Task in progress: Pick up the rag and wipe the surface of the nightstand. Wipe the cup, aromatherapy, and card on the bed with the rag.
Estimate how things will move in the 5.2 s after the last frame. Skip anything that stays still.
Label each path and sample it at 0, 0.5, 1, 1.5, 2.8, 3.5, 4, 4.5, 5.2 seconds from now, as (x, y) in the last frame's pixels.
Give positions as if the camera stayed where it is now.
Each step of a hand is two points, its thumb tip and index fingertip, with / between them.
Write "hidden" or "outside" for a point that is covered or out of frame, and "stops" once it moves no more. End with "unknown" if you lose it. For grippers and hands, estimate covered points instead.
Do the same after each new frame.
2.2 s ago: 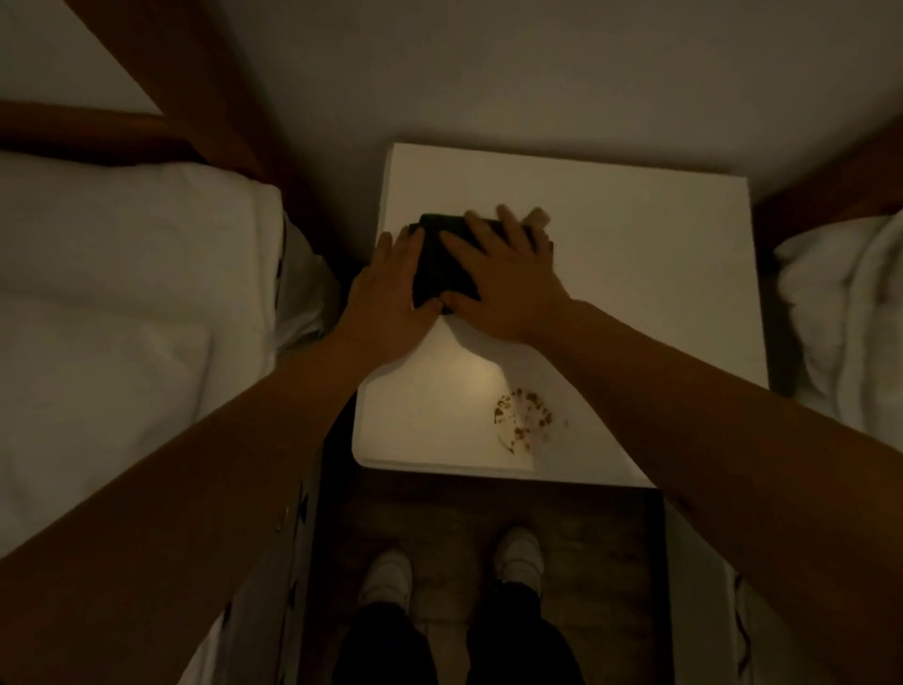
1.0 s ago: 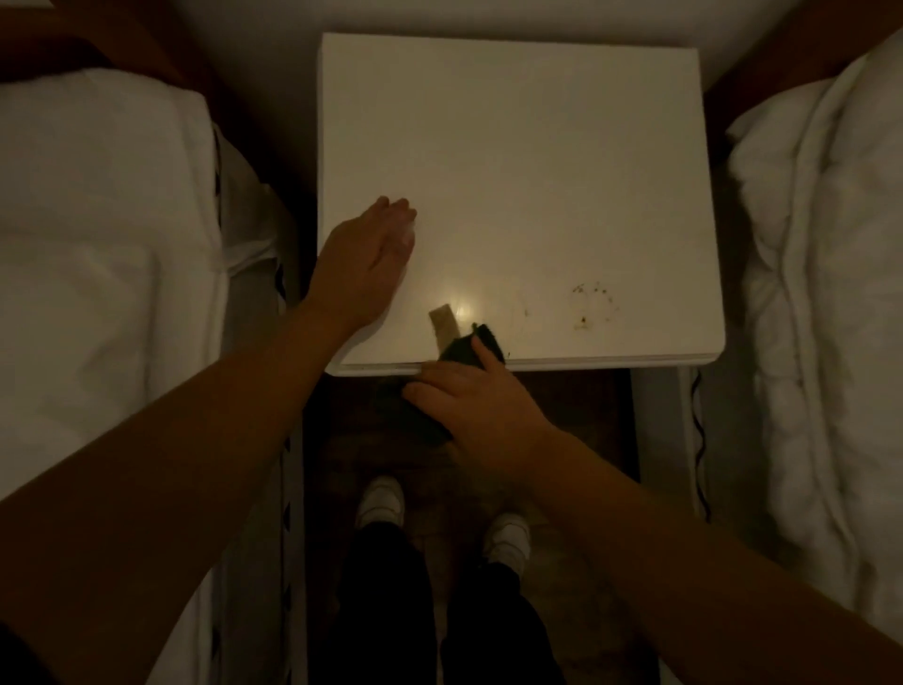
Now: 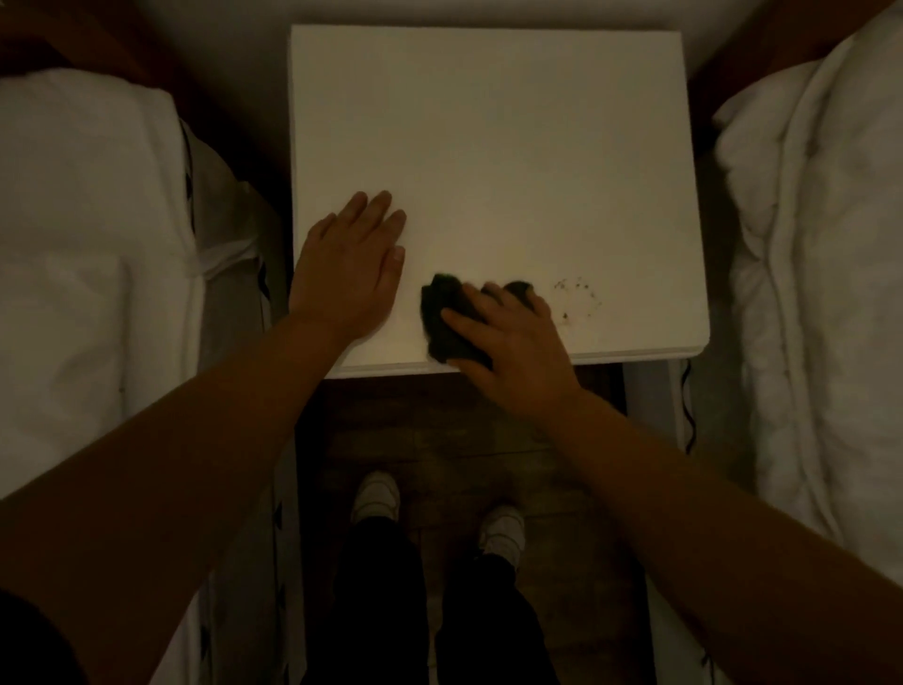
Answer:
dark green rag: (473, 322) (591, 255) (493, 317) (393, 433) outside outside outside outside outside
left hand: (396, 248)/(394, 211) (432, 263)/(405, 212) (434, 263)/(413, 222) (346, 327)/(336, 299) outside outside outside outside outside
right hand: (453, 361)/(448, 311) (577, 278)/(593, 228) (472, 353)/(482, 305) (394, 460)/(369, 402) outside outside outside outside outside

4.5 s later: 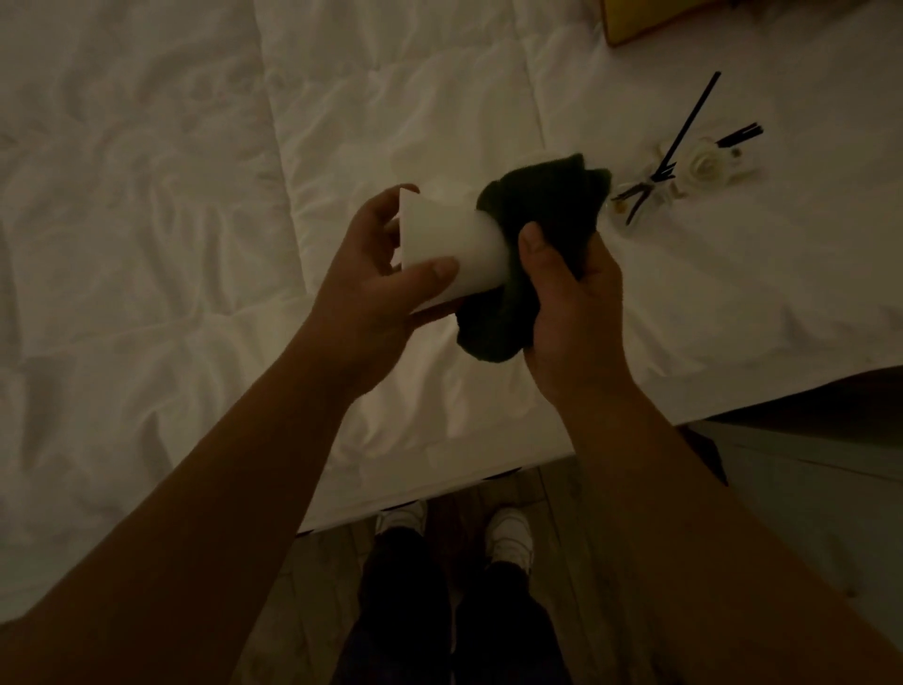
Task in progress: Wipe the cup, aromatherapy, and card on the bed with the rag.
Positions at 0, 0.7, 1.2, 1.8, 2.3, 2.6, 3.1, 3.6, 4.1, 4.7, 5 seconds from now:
dark green rag: (529, 254) (516, 221) (518, 272) (538, 286) (529, 296) (500, 288) (494, 312) (590, 264) (647, 271) (578, 163) (582, 175)
white cup: (451, 250) (436, 248) (443, 253) (476, 257) (467, 296) (443, 269) (470, 233) (409, 206) (402, 222) stops
white cup: (548, 187) (548, 187) (548, 187) (548, 187) (548, 187) (548, 187) (548, 187) (548, 187) (548, 187) (551, 215) (528, 204)
left hand: (454, 268)/(420, 199) (439, 249)/(434, 233) (403, 240)/(455, 251) (486, 271)/(468, 189) (487, 357)/(493, 224) (472, 310)/(448, 195) (455, 234)/(445, 192) (451, 243)/(409, 146) (593, 215)/(555, 125) (605, 254)/(570, 167) (561, 259)/(532, 134)
right hand: (521, 230)/(519, 193) (497, 175)/(502, 162) (503, 247)/(506, 230) (528, 255)/(520, 224) (504, 238)/(498, 233) (487, 241)/(473, 229) (503, 232)/(470, 244) (624, 225)/(593, 208) (669, 231)/(636, 223) (563, 156)/(556, 134) (555, 122)/(543, 138)

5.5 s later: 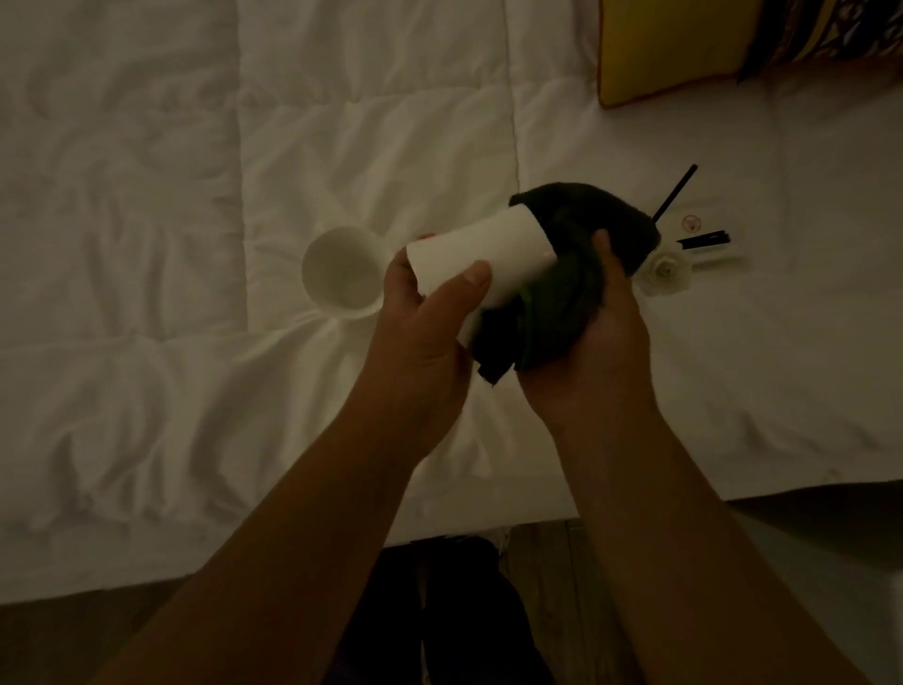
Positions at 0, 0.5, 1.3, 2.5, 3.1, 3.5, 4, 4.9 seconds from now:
dark green rag: (564, 275) (539, 246) (534, 278) (537, 310) (639, 387) (749, 372) (726, 285) (703, 224)
white cup: (480, 264) (464, 259) (460, 263) (508, 239) (485, 256) (517, 243) stops
reed diffuser with white flower: (642, 261) (642, 261) (642, 261) (642, 261) (642, 261) (642, 261) (656, 276) (670, 196)
left hand: (484, 276)/(455, 237) (477, 258)/(494, 256) (517, 310)/(485, 187) (502, 243)/(467, 218) (507, 307)/(488, 204) (653, 296)/(598, 231) (686, 278)/(664, 250) (676, 193)/(699, 180)
right hand: (579, 236)/(538, 222) (527, 205)/(545, 169) (523, 254)/(525, 214) (565, 265)/(540, 246) (677, 357)/(642, 327) (793, 348)/(774, 318) (717, 251)/(742, 225) (713, 179)/(717, 151)

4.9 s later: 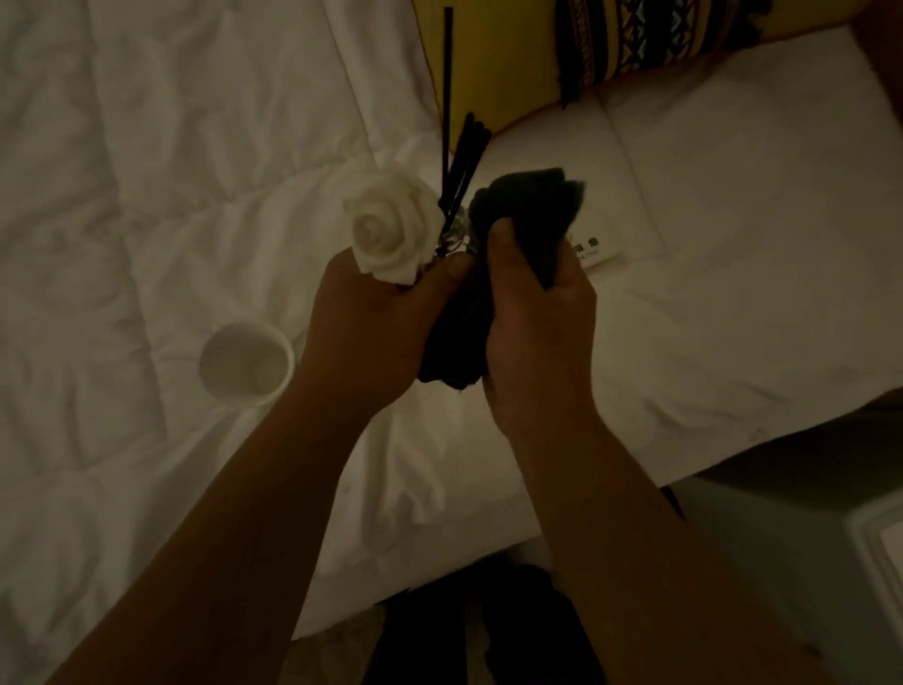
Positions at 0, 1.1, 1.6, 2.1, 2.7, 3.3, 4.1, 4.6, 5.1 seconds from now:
dark green rag: (497, 268) (538, 293) (539, 288) (540, 282) (542, 284) (612, 324) (663, 293) (706, 247) (636, 225)
reed diffuser with white flower: (454, 254) hidden hidden (501, 247) (508, 254) (471, 262) (473, 295) stops
white no-smoking card: (588, 247) (588, 247) (588, 247) (588, 247) (588, 247) (588, 247) (588, 247) (575, 245) (606, 261)
right hand: (489, 231)/(486, 207) (548, 228)/(528, 217) unknown

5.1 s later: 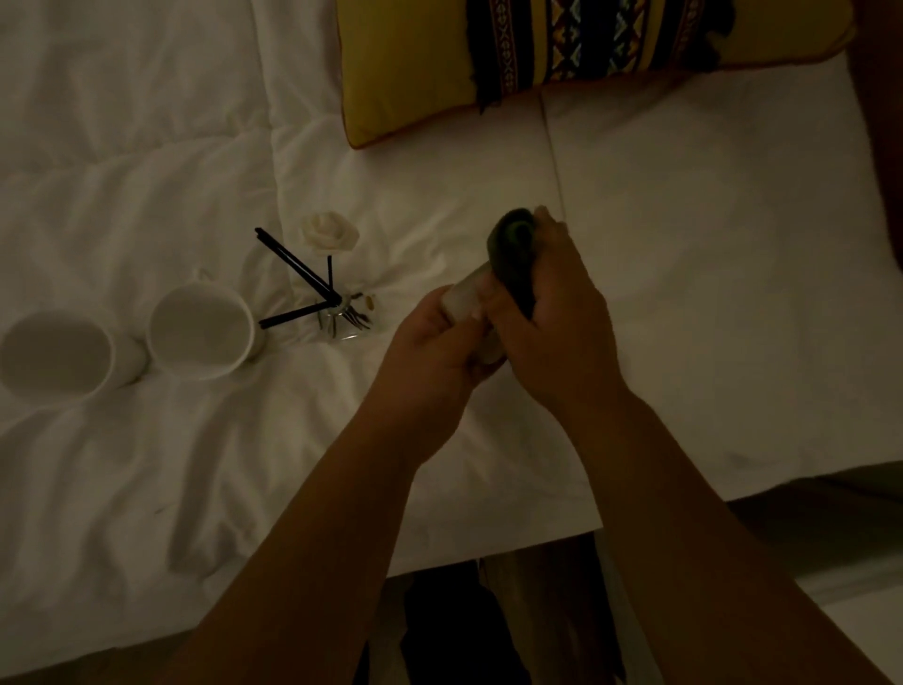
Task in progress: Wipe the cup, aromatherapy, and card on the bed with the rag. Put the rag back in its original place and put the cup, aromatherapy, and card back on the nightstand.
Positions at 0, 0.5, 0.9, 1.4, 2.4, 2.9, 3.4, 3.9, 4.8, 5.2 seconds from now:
dark green rag: (515, 268) (507, 269) (380, 338) (512, 314) (460, 396) (488, 358) (544, 311) (610, 350) hidden hidden
white no-smoking card: (477, 304) (437, 330) (420, 286) (398, 356) (446, 316) (455, 323) (458, 385) (486, 299) hidden hidden
left hand: (482, 315)/(494, 306) (447, 326)/(456, 292) (341, 287)/(430, 274) (423, 341)/(454, 313) (434, 305)/(501, 301) (465, 330)/(517, 325) (481, 366)/(509, 329) (472, 292)/(494, 255) unknown
right hand: (487, 271)/(523, 215) (490, 253)/(503, 220) (366, 368)/(368, 288) (489, 272)/(506, 231) (437, 366)/(484, 268) (472, 331)/(514, 270) (534, 260)/(537, 257) (649, 308)/(626, 296) unknown

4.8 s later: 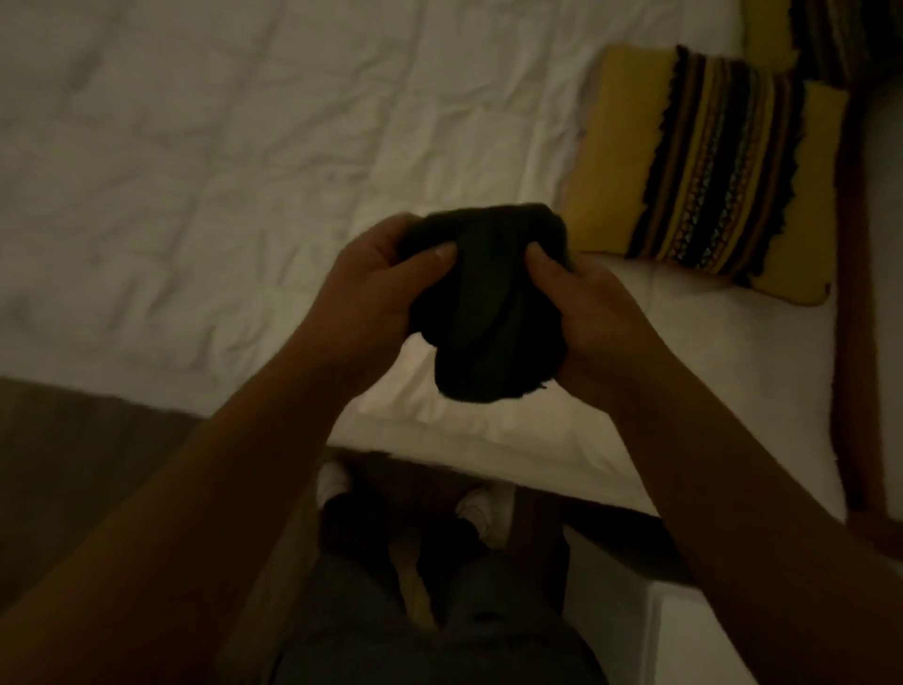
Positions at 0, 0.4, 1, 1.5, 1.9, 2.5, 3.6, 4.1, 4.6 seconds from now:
dark green rag: (487, 297) outside hidden hidden hidden outside outside outside outside
left hand: (445, 259)/(461, 243) outside unknown
right hand: (524, 246)/(492, 247) outside unknown

